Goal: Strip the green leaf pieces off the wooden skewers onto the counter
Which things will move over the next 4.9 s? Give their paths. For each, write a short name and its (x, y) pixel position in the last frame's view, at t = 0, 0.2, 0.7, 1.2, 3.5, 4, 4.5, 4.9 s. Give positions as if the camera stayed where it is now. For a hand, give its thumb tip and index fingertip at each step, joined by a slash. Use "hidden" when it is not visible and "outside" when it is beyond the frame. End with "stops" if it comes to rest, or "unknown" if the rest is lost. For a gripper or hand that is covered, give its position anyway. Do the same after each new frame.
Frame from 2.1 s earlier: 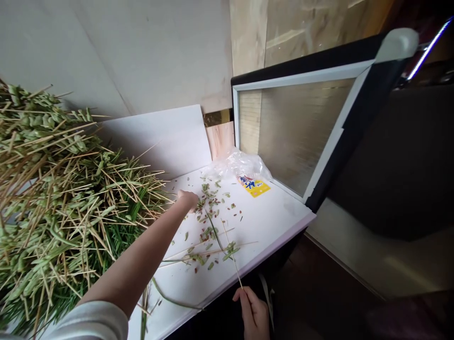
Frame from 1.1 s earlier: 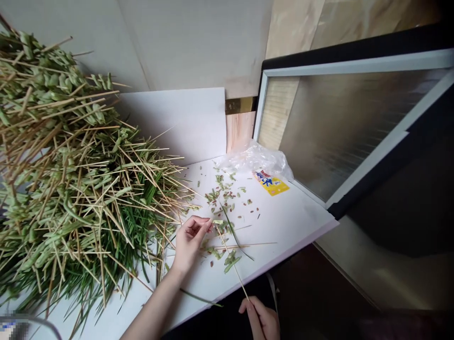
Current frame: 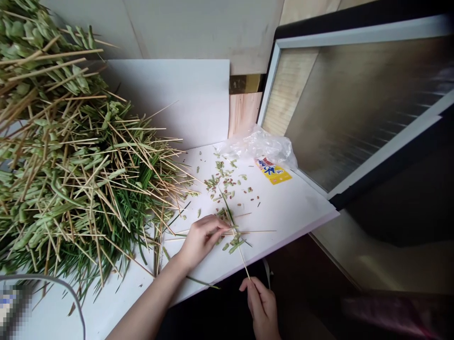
wooden skewer loaded with green pieces: (240, 250) (248, 247) (243, 248) (248, 246) hidden (251, 241) (246, 241) (229, 251)
small green piece: (232, 230) (245, 235) (241, 238) (245, 236) hidden hidden hidden hidden
small green piece: hidden hidden hidden hidden hidden hidden (218, 201) (207, 208)
left hand: (226, 230)/(230, 232) (230, 234)/(228, 223) (234, 238)/(220, 244) (237, 243)/(221, 249) (222, 192)/(229, 192) (220, 192)/(224, 196) (220, 206)/(217, 206) (207, 209)/(206, 210)

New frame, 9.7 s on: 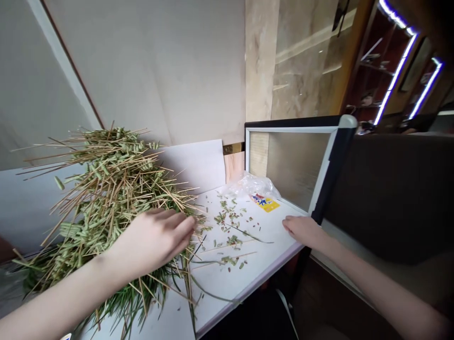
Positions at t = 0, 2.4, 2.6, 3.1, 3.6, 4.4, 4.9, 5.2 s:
thin wooden skewer: hidden hidden hidden hidden outside (291, 336) (271, 319) (262, 310)
left hand: (200, 236)/(193, 238) (226, 241)/(223, 244) (222, 245)/(222, 249) (224, 248)/(224, 252) stops

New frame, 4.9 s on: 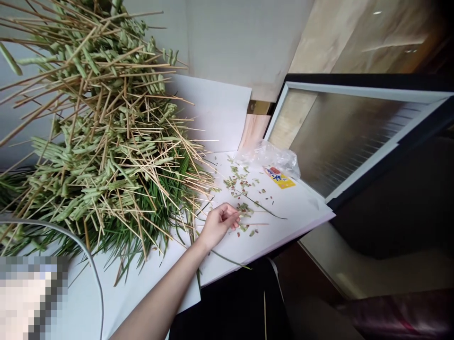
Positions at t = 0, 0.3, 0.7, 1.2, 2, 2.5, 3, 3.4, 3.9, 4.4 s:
thin wooden skewer: (280, 286) (271, 277) (257, 264) (254, 256) (256, 260) (266, 264) (261, 263) (261, 259) (262, 261) (264, 262)
small green piece: (239, 215) (239, 215) (240, 214) (243, 218) (243, 223) (247, 224) (250, 222) (250, 225) (250, 227) (251, 231)
left hand: (243, 214)/(238, 217) (244, 214)/(238, 217) (246, 214)/(239, 218) (246, 215)/(240, 220) (243, 223)/(241, 229) (249, 223)/(243, 228) (253, 221)/(246, 225) (253, 222)/(248, 226) (254, 229)/(248, 231) (254, 234)/(248, 233)

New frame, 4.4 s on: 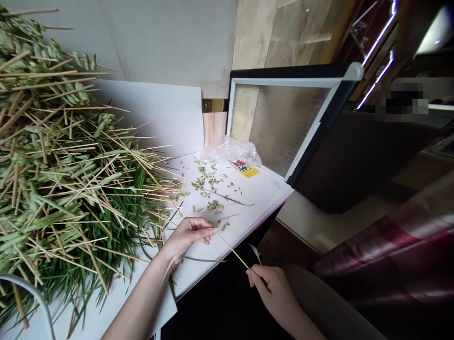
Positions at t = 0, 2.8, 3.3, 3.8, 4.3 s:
thin wooden skewer: (236, 254) hidden (242, 247) (231, 252) (230, 253)
small green piece: (216, 230) hidden (243, 250) (235, 257) (233, 257)
left hand: (218, 231)/(214, 232) (198, 235)/(197, 230) (204, 222)/(202, 223) (202, 214)/(201, 219) (205, 215)/(202, 223)

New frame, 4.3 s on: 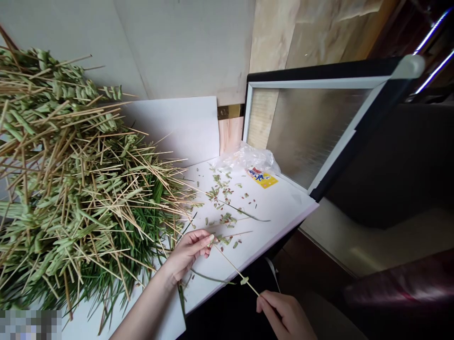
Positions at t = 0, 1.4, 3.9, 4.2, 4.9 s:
thin wooden skewer: (241, 276) (240, 274) hidden hidden (232, 269)
small green piece: (244, 280) (242, 279) hidden hidden (235, 277)
small green piece: (212, 239) (217, 238) hidden hidden (232, 270)
small green piece: hidden hidden (232, 189) (215, 219) (210, 233)
left hand: (215, 238)/(213, 243) (219, 239)/(216, 241) (231, 194)/(230, 194) (218, 216)/(216, 224) (210, 231)/(211, 238)

